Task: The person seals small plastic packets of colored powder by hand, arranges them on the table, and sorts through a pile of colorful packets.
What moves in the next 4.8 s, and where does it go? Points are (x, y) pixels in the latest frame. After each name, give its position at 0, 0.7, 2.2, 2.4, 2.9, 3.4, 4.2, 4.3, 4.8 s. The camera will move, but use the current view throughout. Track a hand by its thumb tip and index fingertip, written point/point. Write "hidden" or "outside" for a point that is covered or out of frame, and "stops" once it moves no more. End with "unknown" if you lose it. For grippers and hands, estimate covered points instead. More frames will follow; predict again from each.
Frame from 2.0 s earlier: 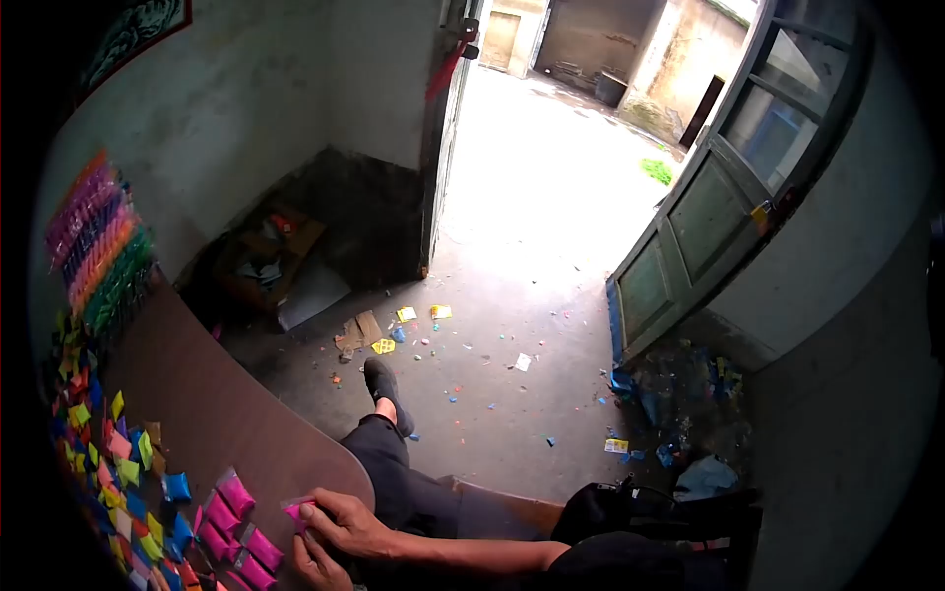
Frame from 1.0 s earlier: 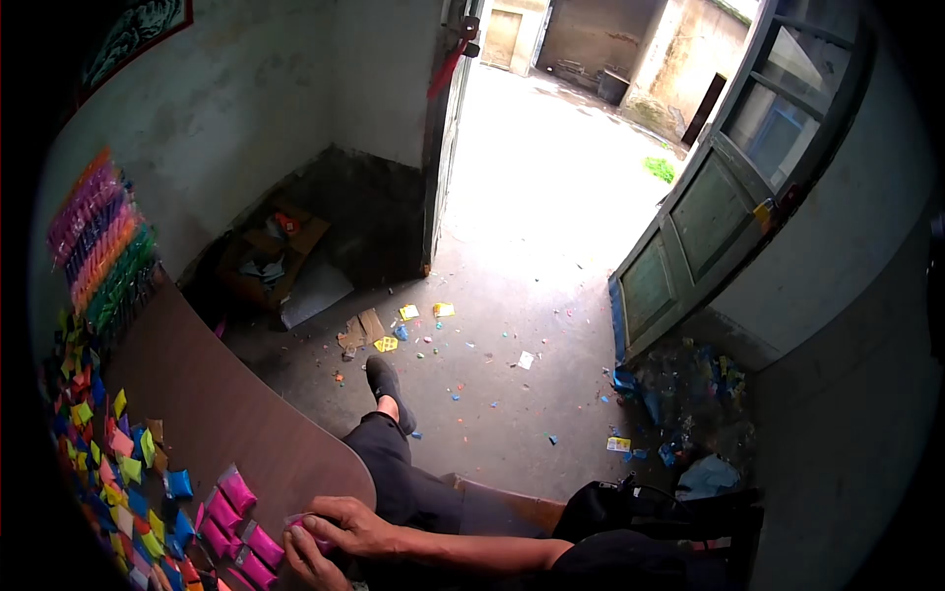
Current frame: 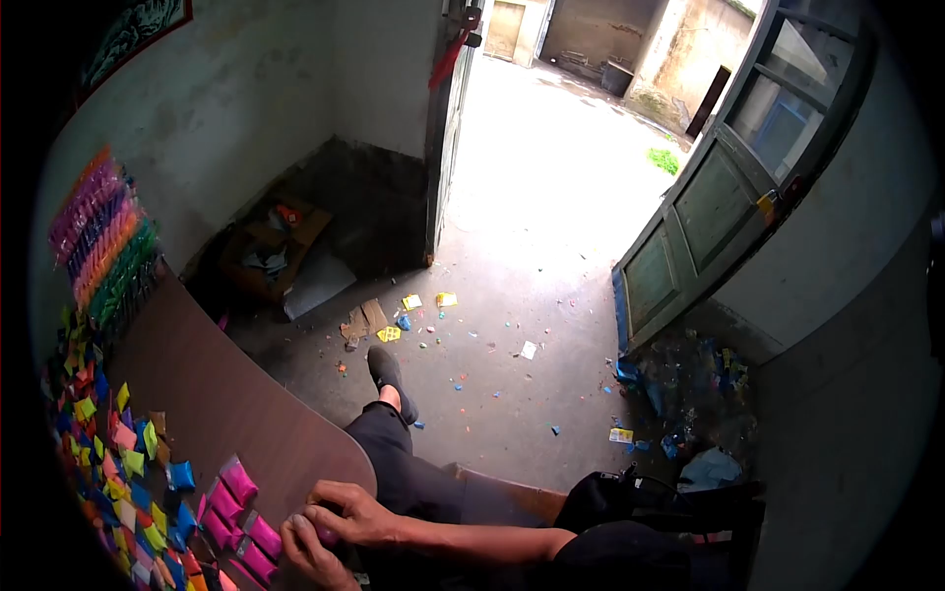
small pink zip packet: (314, 527) (303, 518) (299, 504) stops
left hand: (298, 519)/(305, 515) (305, 517)/(307, 508) (303, 516)/(315, 519) (308, 514)/(321, 525) (311, 514)/(317, 515) (317, 515)/(315, 510) (317, 518)/(322, 518) (317, 517)/(318, 516) (305, 519)/(312, 522)

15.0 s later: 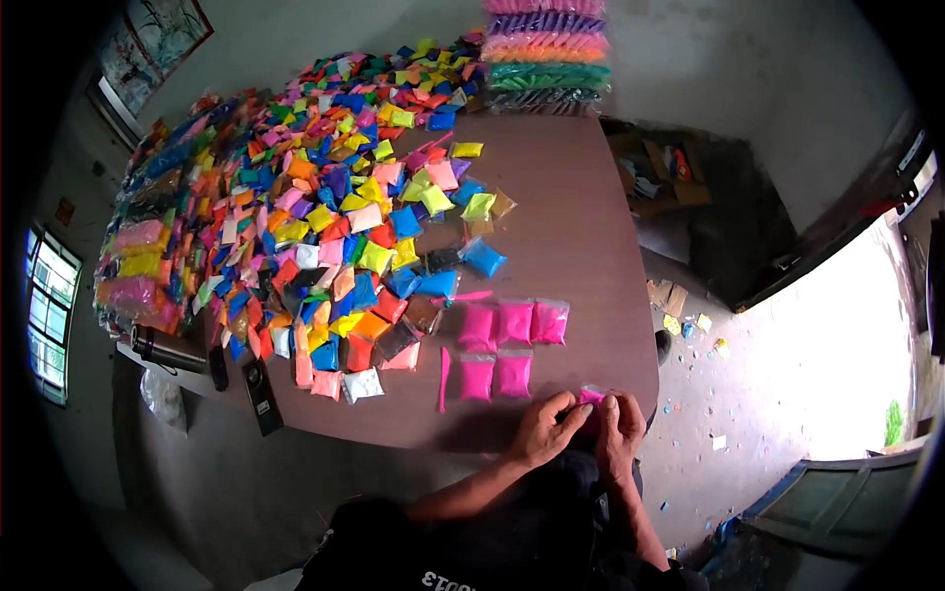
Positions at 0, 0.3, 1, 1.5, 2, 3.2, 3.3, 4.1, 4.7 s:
small pink zip packet: (592, 399) (582, 409) (605, 402) (607, 401) (611, 402) (620, 409) stops
pink plastic sculpting tool: (443, 378) (443, 378) (444, 368) (436, 366) (430, 362) (426, 358) (427, 359) (599, 403) (606, 414)
left hand: (590, 408)/(573, 416) (557, 417)/(544, 411) (440, 383)/(434, 380) (436, 380)/(428, 379) (429, 373)/(421, 374) (427, 371)/(420, 371) (424, 370)/(417, 373) (593, 411)/(595, 405) (604, 417)/(606, 410)
right hand: (610, 397)/(603, 400) (599, 397)/(600, 397) (620, 414)/(631, 404) (604, 433)/(617, 413) (620, 430)/(622, 419) (634, 428)/(644, 415) (631, 428)/(648, 409) (624, 436)/(641, 421) (623, 433)/(636, 420)

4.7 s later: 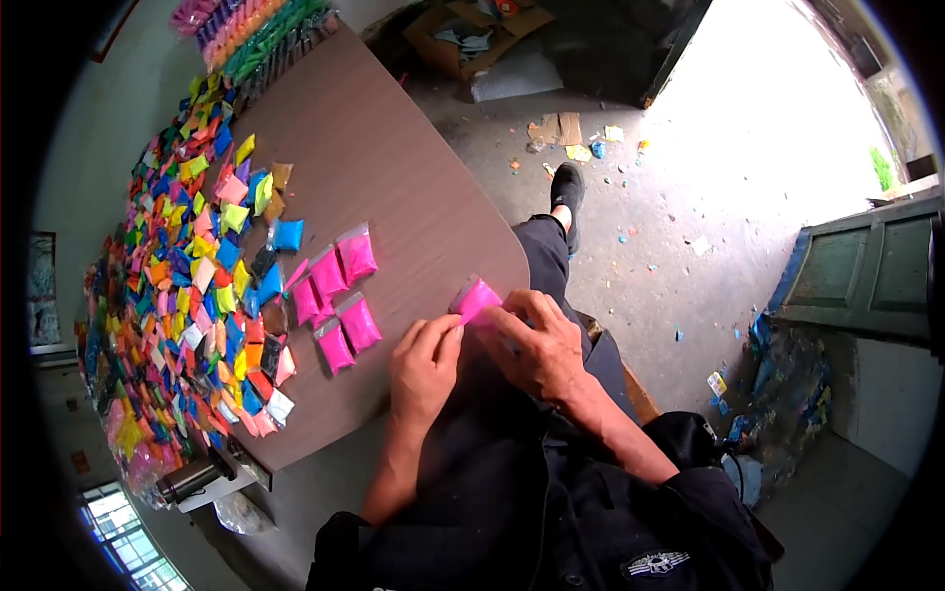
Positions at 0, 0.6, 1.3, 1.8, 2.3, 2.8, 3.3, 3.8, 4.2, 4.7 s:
pink plastic sculpting tool: (462, 318) (452, 308) (446, 296) (479, 268) (470, 277) (455, 289) (449, 293) stops
left hand: (454, 325)/(454, 316) (445, 317)/(440, 315) (440, 305)/(435, 309) (469, 266)/(463, 271) (459, 281)/(453, 287) (449, 297)/(442, 304) (443, 305)/(437, 310) (454, 314)/(445, 320) (449, 312)/(445, 318) (471, 301)/(465, 304)

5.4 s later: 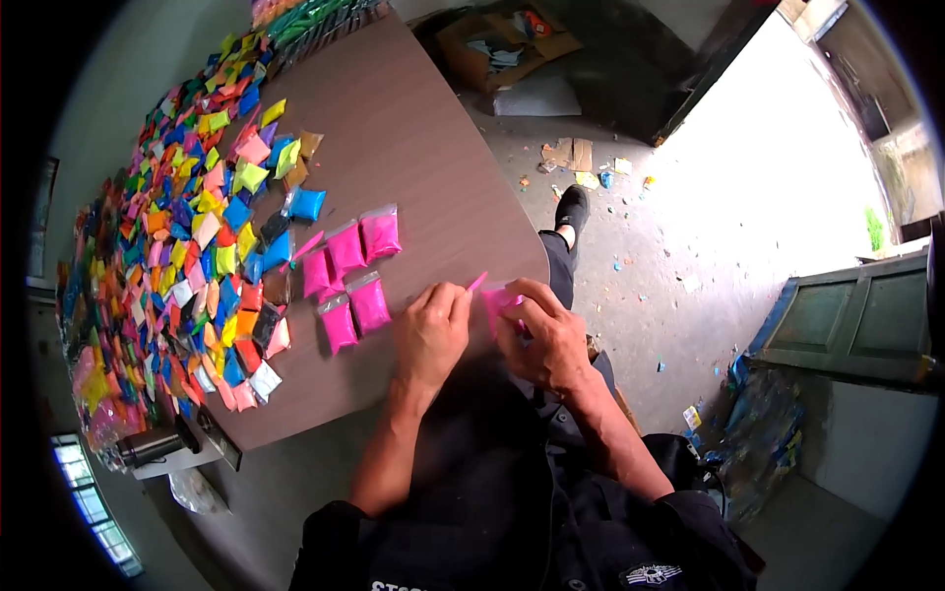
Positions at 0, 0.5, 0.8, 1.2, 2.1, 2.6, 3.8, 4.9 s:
small pink zip packet: (503, 309) (496, 307) (497, 308) (496, 307) (560, 285) (651, 272) (414, 306) (383, 288)
pink plastic sculpting tool: (474, 285) (477, 293) (479, 298) (488, 281) (458, 279) (481, 288) (358, 329) hidden
left hand: (467, 292)/(460, 298) (482, 305)/(476, 310) (475, 301)/(466, 306) (477, 288)/(469, 296) (449, 286)/(448, 287) (472, 296)/(470, 298) (354, 345)/(351, 341) (289, 298)/(283, 291)
right hand: (507, 319)/(507, 310) (515, 310)/(515, 309) (515, 311)/(518, 307) (513, 311)/(517, 308) (570, 296)/(566, 281) (672, 281)/(656, 269) (431, 332)/(423, 311) (421, 295)/(416, 276)

